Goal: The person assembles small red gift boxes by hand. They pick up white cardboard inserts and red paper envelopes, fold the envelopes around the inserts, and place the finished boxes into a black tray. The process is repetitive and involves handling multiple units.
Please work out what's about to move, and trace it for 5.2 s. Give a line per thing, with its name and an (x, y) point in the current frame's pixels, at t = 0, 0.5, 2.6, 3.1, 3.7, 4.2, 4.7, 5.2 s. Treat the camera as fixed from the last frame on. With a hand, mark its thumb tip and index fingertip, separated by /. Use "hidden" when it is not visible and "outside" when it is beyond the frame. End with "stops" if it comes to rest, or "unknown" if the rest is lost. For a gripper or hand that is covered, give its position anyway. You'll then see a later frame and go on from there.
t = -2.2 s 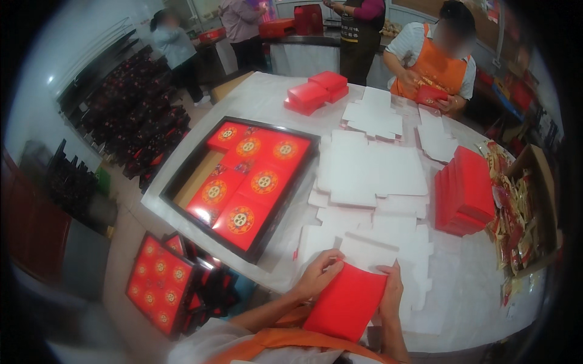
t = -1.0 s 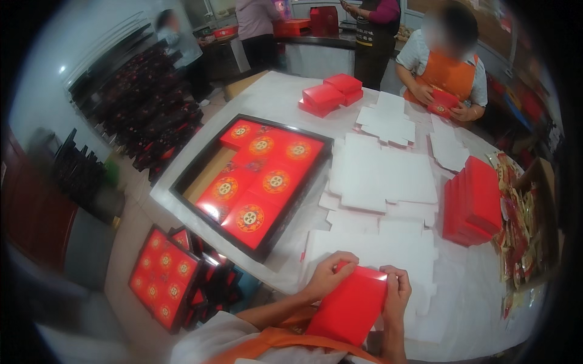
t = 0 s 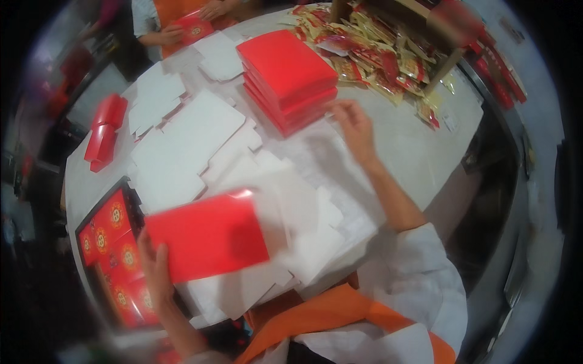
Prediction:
red cardboard gift box: (208, 236) (225, 230) (279, 286) (272, 287) (272, 285) (270, 286) (271, 289) (269, 157)
left hand: (170, 245)/(154, 226) (194, 252)/(177, 242) (266, 309)/(248, 285) (231, 276)/(231, 275) (237, 269)/(232, 262) (230, 272)/(228, 260) (232, 279)/(229, 272) (175, 233)/(163, 210)
right hand: (333, 113)/(330, 106) (348, 77)/(349, 63) (275, 238)/(263, 230) (283, 241)/(280, 244) (269, 241)/(266, 242) (270, 239)/(265, 241) (273, 259)/(268, 253) (314, 161)/(316, 124)

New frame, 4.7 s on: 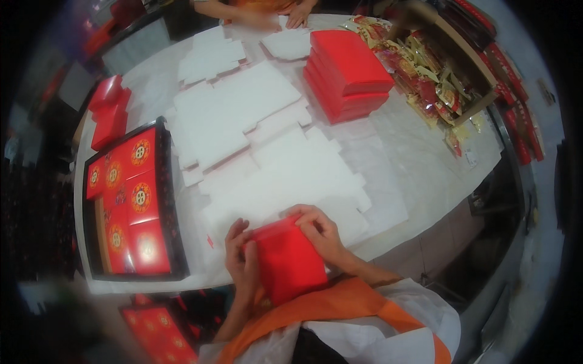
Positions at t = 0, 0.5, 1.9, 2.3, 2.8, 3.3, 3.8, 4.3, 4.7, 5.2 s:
red cardboard gift box: (288, 260) (321, 133) (358, 82) stops
red and white cardboard box blank: (284, 189) (284, 189) (276, 200) (277, 197) (292, 197) (281, 223) (282, 239) (281, 239) (283, 239) (284, 247)
left hand: (254, 241)/(251, 234) (224, 173)/(215, 149) (207, 220)/(208, 214) (217, 234)/(215, 220) (210, 233)/(215, 203) (260, 197)/(250, 188) (265, 216)/(256, 212) (267, 216)/(260, 212) (269, 215)/(263, 210) (272, 221)/(271, 215)
right hand: (301, 228)/(296, 222) (365, 143)/(372, 114) (342, 184)/(347, 166) (345, 178)/(348, 161) (359, 167)/(354, 164) (312, 168)/(297, 173) (295, 187)/(290, 197) (286, 201)/(279, 204) (287, 201)/(276, 203) (290, 222)/(277, 201)

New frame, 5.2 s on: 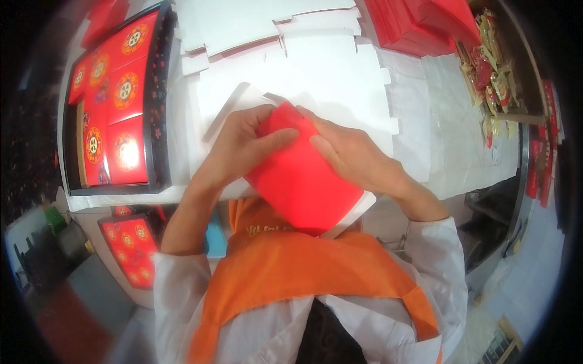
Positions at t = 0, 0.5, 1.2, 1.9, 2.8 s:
red and white cardboard box blank: (302, 171) (302, 172) (305, 172) (304, 178) (296, 43)
left hand: (293, 132)/(292, 124) (290, 131)/(289, 125) (292, 132)/(293, 128) (293, 132)/(293, 131) (296, 146)/(291, 129)
right hand: (316, 140)/(304, 109) (317, 135)/(296, 116) (328, 118)/(305, 112) (320, 141)/(300, 123) (341, 54)/(343, 32)

